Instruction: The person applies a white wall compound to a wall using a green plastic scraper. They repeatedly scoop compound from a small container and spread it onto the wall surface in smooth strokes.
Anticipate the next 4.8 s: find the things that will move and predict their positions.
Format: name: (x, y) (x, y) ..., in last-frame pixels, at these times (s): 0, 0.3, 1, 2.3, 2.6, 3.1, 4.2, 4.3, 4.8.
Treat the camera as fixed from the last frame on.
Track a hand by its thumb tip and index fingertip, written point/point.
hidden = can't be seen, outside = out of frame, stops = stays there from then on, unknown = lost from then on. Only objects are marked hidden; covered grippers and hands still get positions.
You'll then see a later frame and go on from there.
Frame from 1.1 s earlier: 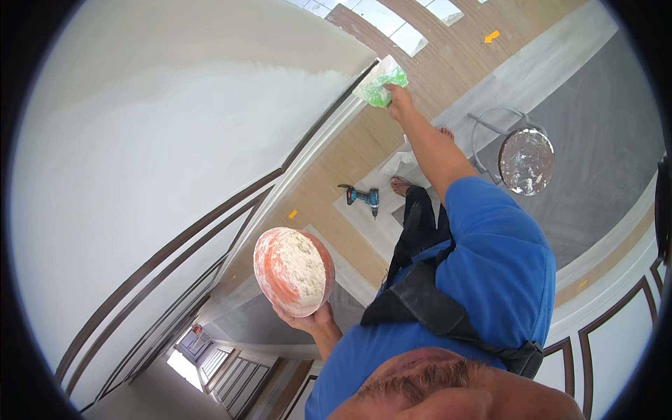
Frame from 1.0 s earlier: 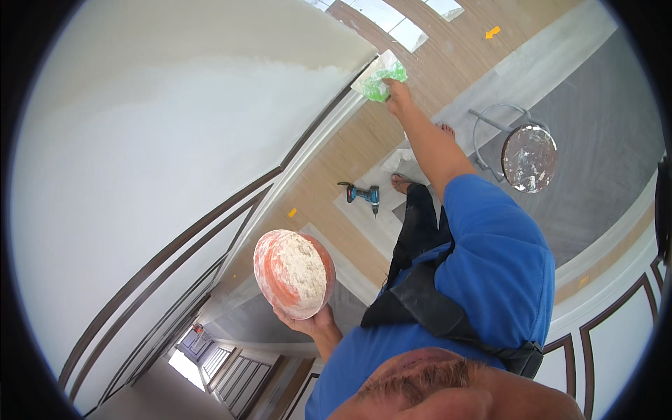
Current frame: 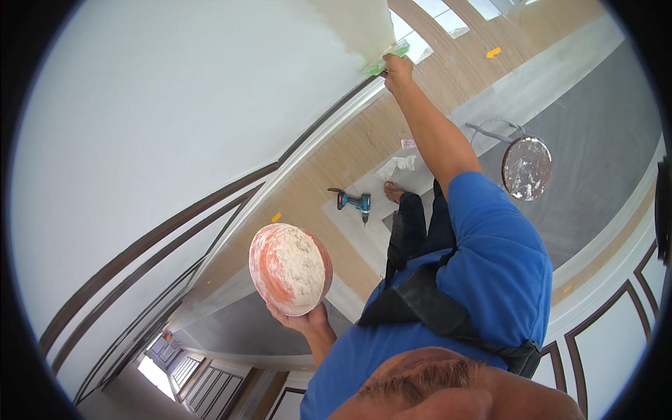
green plastic scraper: (386, 59) (379, 34) (400, 75) (396, 37) outside (428, 51) (392, 96) (403, 86) (396, 66)
right hand: (382, 55)/(385, 52) (368, 25)/(373, 24) (405, 75)/(407, 71) (403, 35)/(406, 27) outside (432, 51)/(437, 44) (383, 106)/(387, 99) (402, 90)/(404, 86) (403, 63)/(404, 63)

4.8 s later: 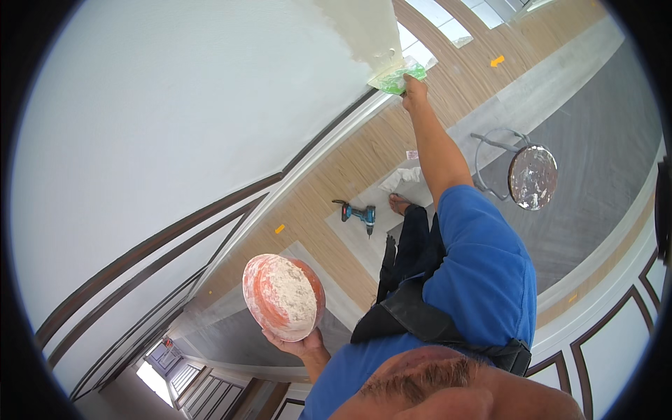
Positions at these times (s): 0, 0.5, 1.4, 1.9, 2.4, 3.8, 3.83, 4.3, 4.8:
green plastic scraper: (397, 77) (395, 46) (403, 83) (398, 82) (400, 67) hidden outside (477, 92) (493, 139)
orange bowl of white wall compound: (284, 297) (284, 295) (286, 297) (286, 298) (287, 295) (280, 287) (281, 283) (281, 290) (280, 315)
left hand: (264, 330)/(268, 306) (280, 322)/(269, 306) (267, 327)/(271, 305) (266, 328)/(270, 305) (268, 326)/(271, 302) (279, 321)/(269, 295) (277, 318)/(269, 291) (267, 323)/(261, 294) (268, 346)/(260, 317)
right hand: (403, 73)/(405, 73) (406, 54)/(412, 45) (407, 83)/(410, 80) (403, 82)/(406, 79) (400, 64)/(403, 62) unknown

